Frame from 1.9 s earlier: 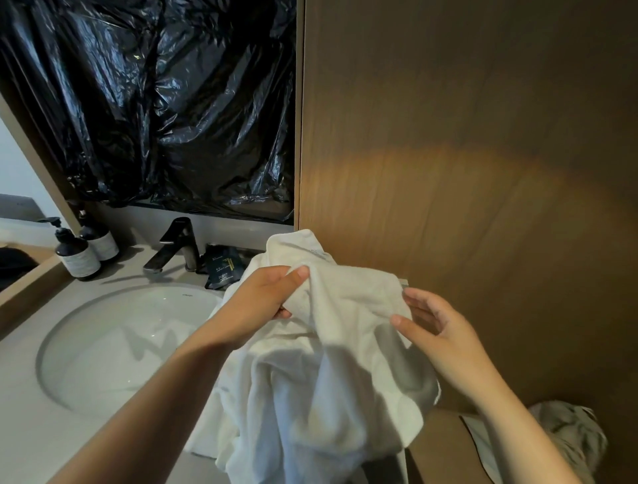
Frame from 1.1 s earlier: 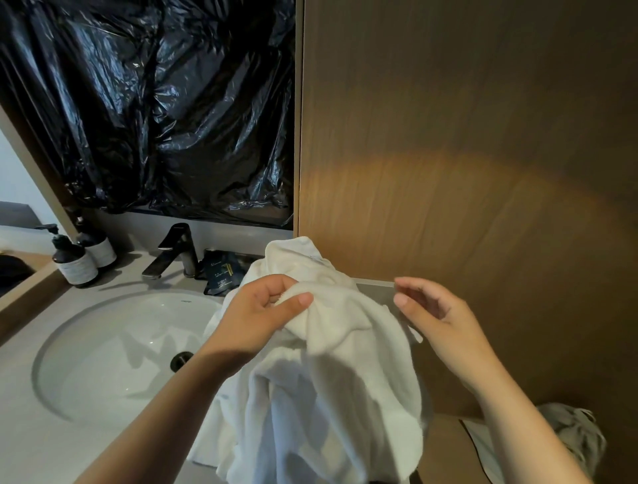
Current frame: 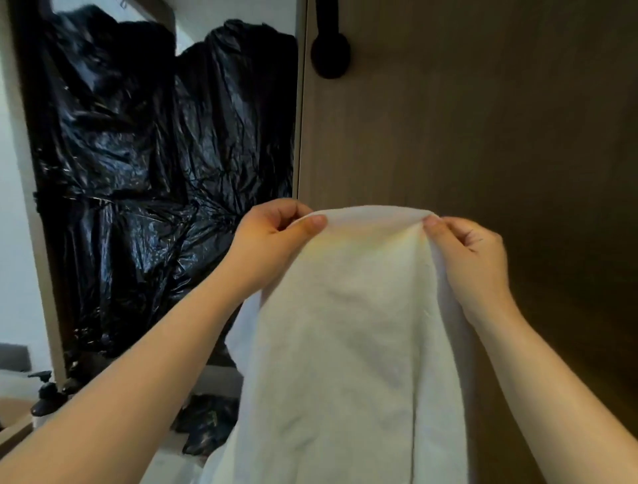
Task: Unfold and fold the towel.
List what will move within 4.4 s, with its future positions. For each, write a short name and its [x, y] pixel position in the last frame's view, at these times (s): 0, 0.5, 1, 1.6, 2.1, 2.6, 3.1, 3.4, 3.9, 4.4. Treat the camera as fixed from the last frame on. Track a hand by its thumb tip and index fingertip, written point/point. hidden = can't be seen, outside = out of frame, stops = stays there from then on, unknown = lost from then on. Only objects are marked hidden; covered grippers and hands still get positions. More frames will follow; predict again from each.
white towel: [354, 349] [318, 428] [331, 427] [333, 423] [351, 429] [353, 418] [362, 432] [370, 437] [345, 430] [345, 432]
left hand: [321, 214]/[317, 232] [331, 326]/[335, 330] [322, 344]/[303, 356] [340, 313]/[337, 325] [349, 329]/[341, 336] [309, 312]/[312, 314] [355, 347]/[349, 321] [383, 349]/[378, 346] [301, 298]/[309, 307] [295, 316]/[281, 295]
right hand: [431, 216]/[418, 223] [367, 339]/[361, 317] [374, 328]/[375, 330] [363, 330]/[359, 292] [400, 312]/[396, 317] [407, 314]/[411, 298] [395, 302]/[392, 296] [376, 296]/[372, 291] [374, 363]/[370, 362] [400, 345]/[396, 357]

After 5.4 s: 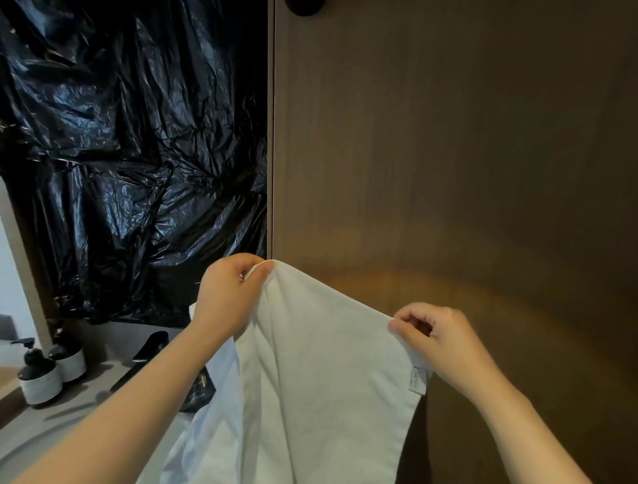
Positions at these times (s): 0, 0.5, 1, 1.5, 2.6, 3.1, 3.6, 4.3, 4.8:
white towel: [319, 384] [319, 383] [309, 390] [319, 387] [320, 400] [321, 398] [310, 350] [320, 344] [324, 366]
left hand: [265, 258]/[271, 268] [316, 280]/[313, 276] [283, 329]/[281, 323] [304, 313]/[306, 304] [332, 356]/[332, 336] [321, 341]/[325, 326] [306, 223]/[320, 207] [300, 219]/[313, 202] [305, 252]/[306, 237]
right hand: [388, 323]/[387, 332] [376, 300]/[363, 301] [350, 332]/[348, 338] [348, 321]/[345, 328] [348, 345]/[341, 338] [345, 340]/[345, 347] [362, 270]/[359, 277] [345, 239]/[335, 252] [341, 269]/[342, 292]

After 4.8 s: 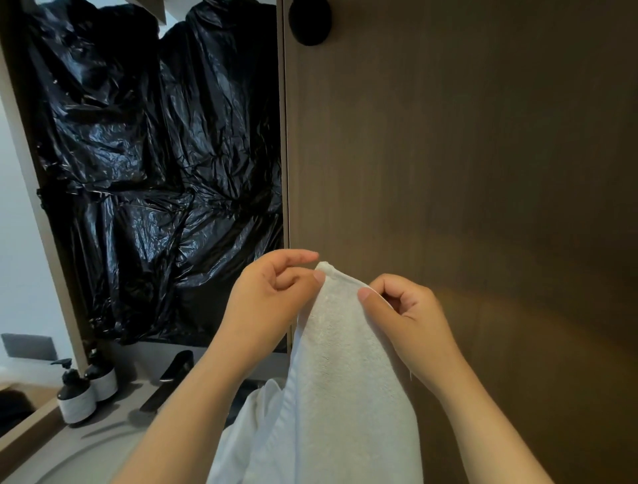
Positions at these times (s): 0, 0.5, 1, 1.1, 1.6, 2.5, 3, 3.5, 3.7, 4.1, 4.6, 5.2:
white towel: [344, 389] [333, 387] [338, 392] [336, 392] [357, 391] [350, 367] [342, 395] [352, 454] [354, 468] outside [354, 466] [380, 426]
left hand: [320, 273]/[321, 258] [294, 258]/[302, 261] [268, 245]/[270, 247] [263, 248]/[263, 251] [255, 248]/[256, 253] [245, 240]/[247, 247] [316, 279]/[315, 280] [358, 356]/[362, 352] [359, 386]/[355, 374] [348, 410]/[342, 408] [333, 420]/[329, 430] [311, 389]/[289, 419]
right hand: [358, 289]/[359, 312] [363, 316]/[365, 347] [404, 339]/[417, 365] [414, 344]/[431, 374] [455, 328]/[486, 356] [455, 295]/[462, 305] [393, 313]/[391, 297] [372, 355]/[363, 352] [387, 370]/[377, 369] [375, 386]/[369, 381] [400, 353]/[394, 350] [437, 282]/[429, 282]

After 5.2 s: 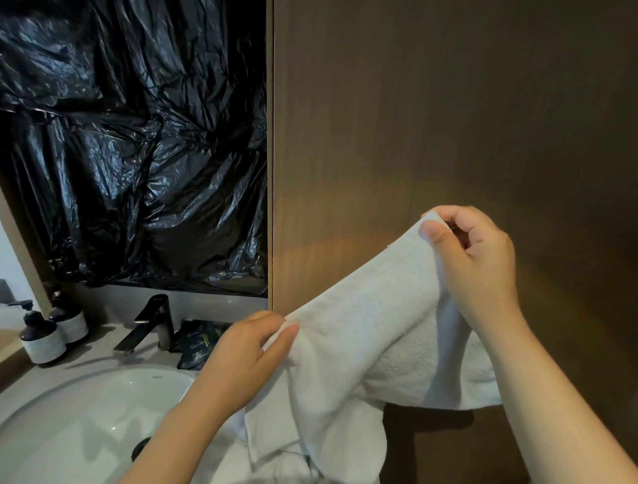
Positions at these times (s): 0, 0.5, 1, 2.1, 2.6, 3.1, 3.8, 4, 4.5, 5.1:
white towel: [364, 354] [359, 277] [352, 356] [342, 349] [349, 316] [336, 324] [340, 326] [337, 332] [320, 354] [321, 365]
left hand: [296, 324]/[274, 351] [299, 164]/[287, 191] [290, 303]/[266, 310] [230, 259]/[219, 282] [231, 201]/[235, 203] [229, 196]/[231, 200] [229, 204]/[229, 207] [238, 204]/[242, 211] [333, 245]/[338, 236] [349, 263]/[344, 259]
right hand: [428, 222]/[421, 221] [504, 121]/[495, 121] [456, 223]/[449, 225] [473, 228]/[467, 230] [507, 206]/[496, 211] [484, 219]/[477, 223] [483, 224]/[477, 227] [474, 238]/[472, 238] [375, 249]/[366, 235] [363, 245]/[355, 253]

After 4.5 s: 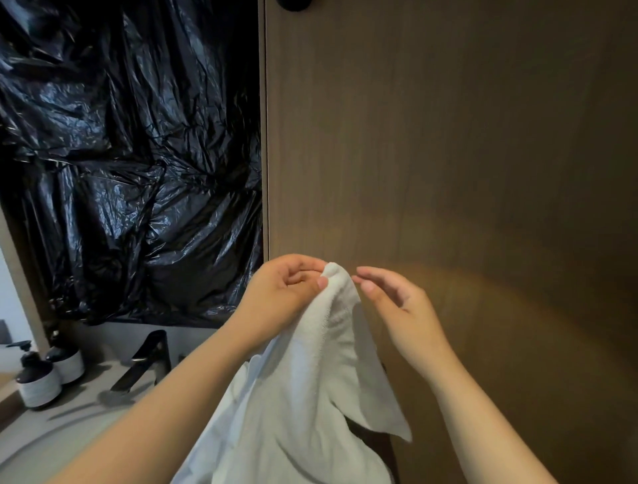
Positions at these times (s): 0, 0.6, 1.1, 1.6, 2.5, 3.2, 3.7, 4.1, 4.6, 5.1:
white towel: [314, 389] [315, 400] [333, 381] [366, 365] [368, 294] [361, 332] [363, 348] [354, 358] [321, 386] [301, 410]
left hand: [324, 280]/[329, 271] [339, 297]/[335, 293] [316, 335]/[317, 340] [295, 352]/[290, 370] [237, 172]/[235, 164] [249, 208]/[248, 211] [264, 221]/[265, 223] [287, 239]/[294, 247] [319, 278]/[324, 277] [303, 317]/[316, 312]
right hand: [365, 282]/[356, 269] [352, 279]/[345, 287] [383, 240]/[376, 252] [442, 191]/[429, 202] [533, 177]/[518, 185] [506, 217]/[503, 225] [487, 246]/[485, 257] [442, 247]/[435, 267] [355, 286]/[356, 297] [340, 324]/[330, 295]

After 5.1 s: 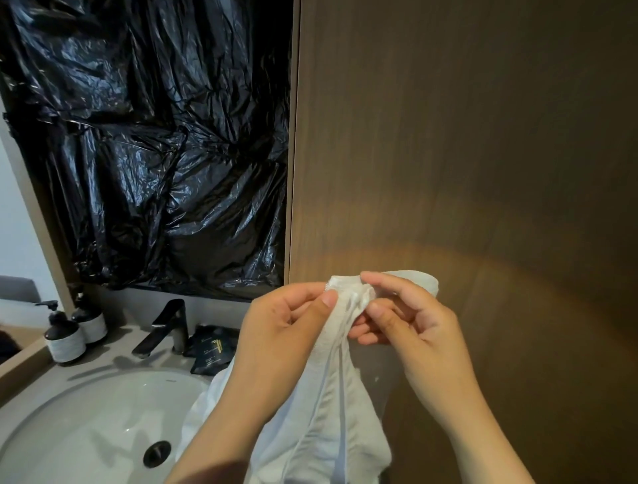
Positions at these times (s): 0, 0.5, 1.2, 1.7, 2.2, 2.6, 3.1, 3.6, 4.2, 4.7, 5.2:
white towel: [329, 389] [329, 393] [339, 398] [341, 365] [334, 314] [247, 300] [336, 428] [328, 449] [287, 454] [270, 466] [266, 453]
left hand: [333, 295]/[347, 291] [333, 294]/[348, 294] [355, 305]/[346, 323] [309, 268]/[316, 278] [266, 184]/[274, 204] [203, 136]/[212, 148] [367, 315]/[364, 324] [371, 383]/[366, 359] [240, 439]/[242, 423] [217, 438]/[202, 442] [209, 424]/[187, 453]
right hand: [373, 305]/[362, 274] [370, 294]/[365, 305] [369, 291]/[368, 304] [418, 298]/[419, 303] [415, 211]/[434, 213] [339, 213]/[338, 229] [412, 412]/[435, 432] [407, 456]/[413, 460] [331, 398]/[330, 386] [303, 416]/[301, 417] [302, 387]/[303, 393]

